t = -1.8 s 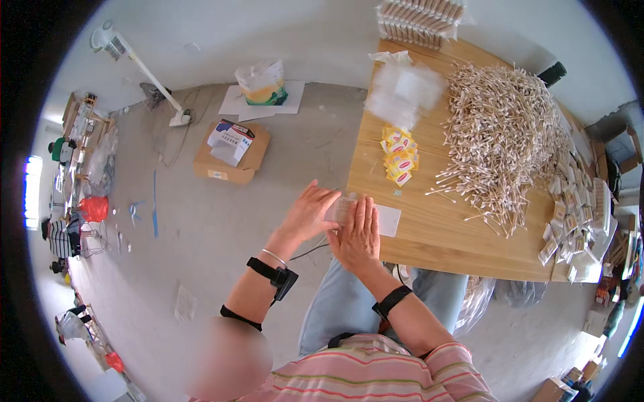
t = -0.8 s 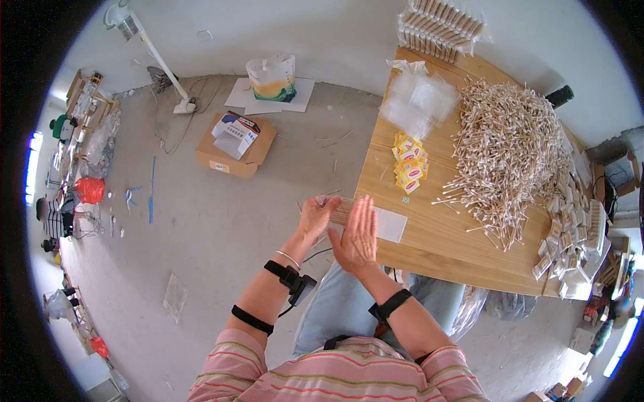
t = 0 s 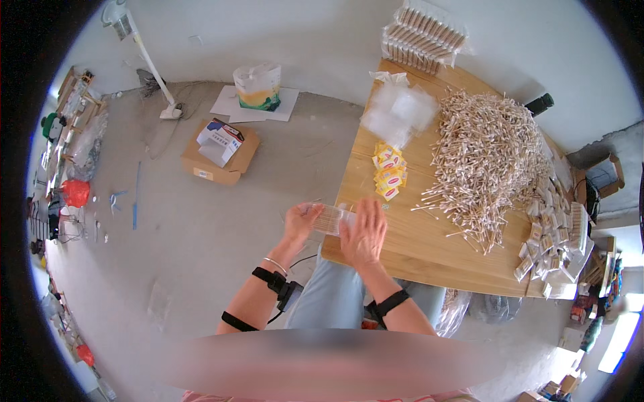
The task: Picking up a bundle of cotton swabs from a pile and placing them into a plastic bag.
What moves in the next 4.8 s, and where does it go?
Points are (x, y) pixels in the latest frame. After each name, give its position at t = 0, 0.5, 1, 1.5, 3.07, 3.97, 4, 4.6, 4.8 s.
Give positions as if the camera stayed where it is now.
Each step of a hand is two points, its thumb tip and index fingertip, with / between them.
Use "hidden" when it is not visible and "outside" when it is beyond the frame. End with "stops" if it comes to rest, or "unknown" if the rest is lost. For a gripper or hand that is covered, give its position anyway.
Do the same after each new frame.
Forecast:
yellow paper label: hidden (401, 185) (349, 219) (335, 221) stops
bundle of cotton swabs: hidden hidden hidden hidden (458, 228) (419, 231) (419, 231) (422, 231) (416, 232)
left hand: (322, 205)/(323, 210) (326, 206)/(325, 210) (327, 205)/(326, 209) (325, 206)/(326, 211) (402, 250)/(404, 248) (404, 240)/(410, 222) (404, 239)/(410, 221) (405, 240)/(406, 234) (404, 239)/(404, 234)
right hand: (343, 221)/(367, 199) (401, 184)/(406, 182) (358, 215)/(357, 216) (343, 214)/(341, 215) (448, 233)/(453, 226) (428, 239)/(434, 226) (428, 239)/(435, 226) (430, 238)/(435, 228) (424, 241)/(429, 230)

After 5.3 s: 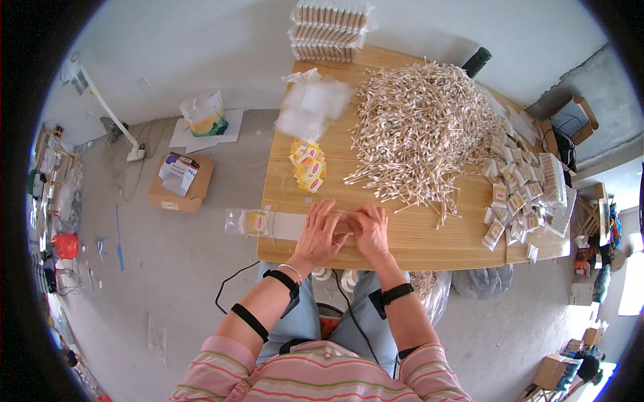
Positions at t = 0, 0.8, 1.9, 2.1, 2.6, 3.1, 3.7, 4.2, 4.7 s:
bundle of cotton swabs: (343, 222) (341, 223) (325, 222) (325, 222) (331, 221) (347, 225) (348, 226) (331, 222) (334, 223)
left hand: (343, 233)/(340, 216) (341, 233)/(338, 205) (314, 221)/(312, 216) (312, 222)/(310, 218) (312, 209)/(311, 204) (335, 237)/(342, 212) (342, 241)/(348, 212) (321, 225)/(318, 202) (320, 225)/(319, 201)
right hand: (359, 223)/(355, 213) (349, 226)/(351, 205) (332, 232)/(334, 223) (332, 232)/(334, 222) (331, 232)/(338, 213) (350, 227)/(360, 205) (356, 224)/(364, 206) (330, 236)/(342, 207) (330, 241)/(344, 208)

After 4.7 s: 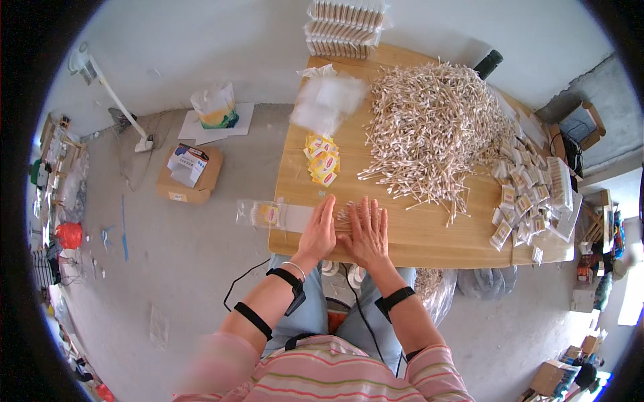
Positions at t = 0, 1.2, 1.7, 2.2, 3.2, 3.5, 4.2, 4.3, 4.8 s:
left hand: (330, 220)/(330, 196) (331, 220)/(330, 196) (350, 234)/(344, 201) (333, 221)/(334, 199) (320, 202)/(318, 184) (325, 204)/(326, 186) (316, 204)/(319, 186) stops
right hand: (340, 236)/(354, 204) (354, 241)/(358, 236) (367, 225)/(371, 221) (364, 233)/(366, 224) (363, 210)/(365, 197) (361, 207)/(358, 195) (343, 224)/(352, 200) (358, 214)/(370, 194) (370, 210)/(374, 194)

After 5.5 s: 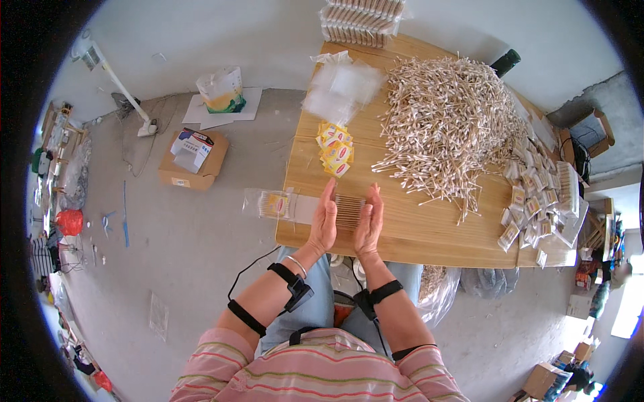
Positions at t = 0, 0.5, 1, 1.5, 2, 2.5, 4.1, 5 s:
single cotton swab: hidden hidden hidden hidden hidden (352, 190) (377, 201) (367, 251)
left hand: (327, 201)/(328, 181) (317, 206)/(317, 184) (318, 204)/(318, 183) (318, 204)/(318, 184) (342, 232)/(327, 187) (343, 235)/(331, 189) (342, 226)/(331, 192) (361, 251)/(362, 241)
right hand: (366, 204)/(371, 188) (349, 233)/(352, 229) (354, 229)/(357, 227) (358, 229)/(359, 225) (358, 196)/(358, 193) (361, 194)/(360, 192) (374, 214)/(374, 211) (385, 256)/(390, 256)

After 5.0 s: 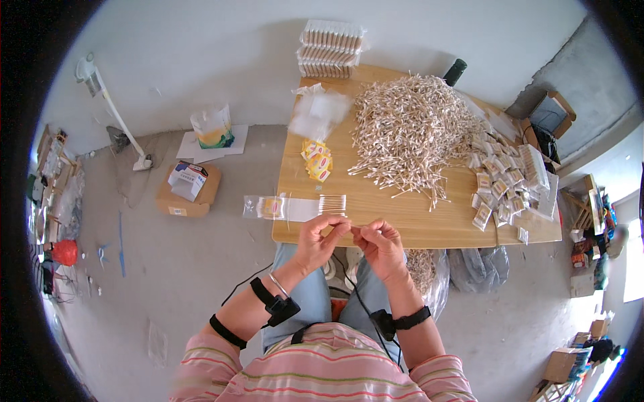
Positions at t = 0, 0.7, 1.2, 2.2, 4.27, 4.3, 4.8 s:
single cotton swab: (352, 227) (358, 238) (355, 237) (355, 240) hidden hidden hidden
left hand: (347, 228)/(347, 220) (352, 230)/(356, 228) (350, 228)/(353, 230) (352, 231)/(355, 232) (312, 201)/(310, 190) stops
right hand: (367, 229)/(372, 229) (362, 241)/(357, 249) (358, 240)/(354, 242) (359, 241)/(353, 249) (343, 205)/(338, 200) (346, 204)/(342, 197) (348, 206)/(346, 200)

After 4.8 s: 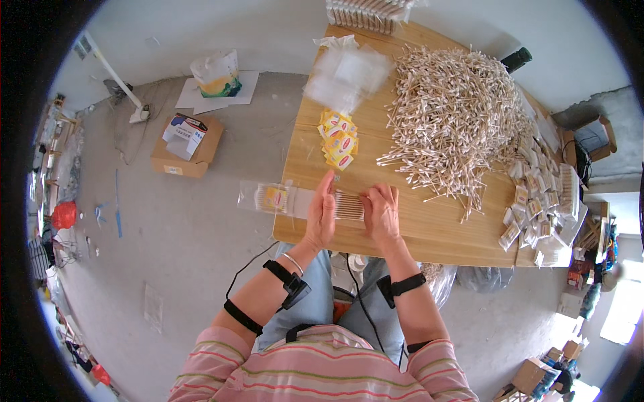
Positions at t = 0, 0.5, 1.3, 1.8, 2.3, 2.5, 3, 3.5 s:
single cotton swab: hidden hidden hidden hidden hidden (435, 198) (408, 204) (346, 186)
left hand: (329, 195)/(330, 171) (329, 193)/(330, 171) (328, 193)/(331, 170) (320, 196)/(324, 172) (331, 197)/(325, 176) (337, 206)/(335, 185) (334, 204)/(334, 182) (325, 200)/(322, 173)
right hand: (369, 199)/(368, 192) (365, 194)/(363, 190) (374, 203)/(371, 183) (364, 206)/(362, 185) (389, 205)/(405, 194) (427, 198)/(440, 197) (409, 214)/(413, 212) (363, 188)/(360, 183)

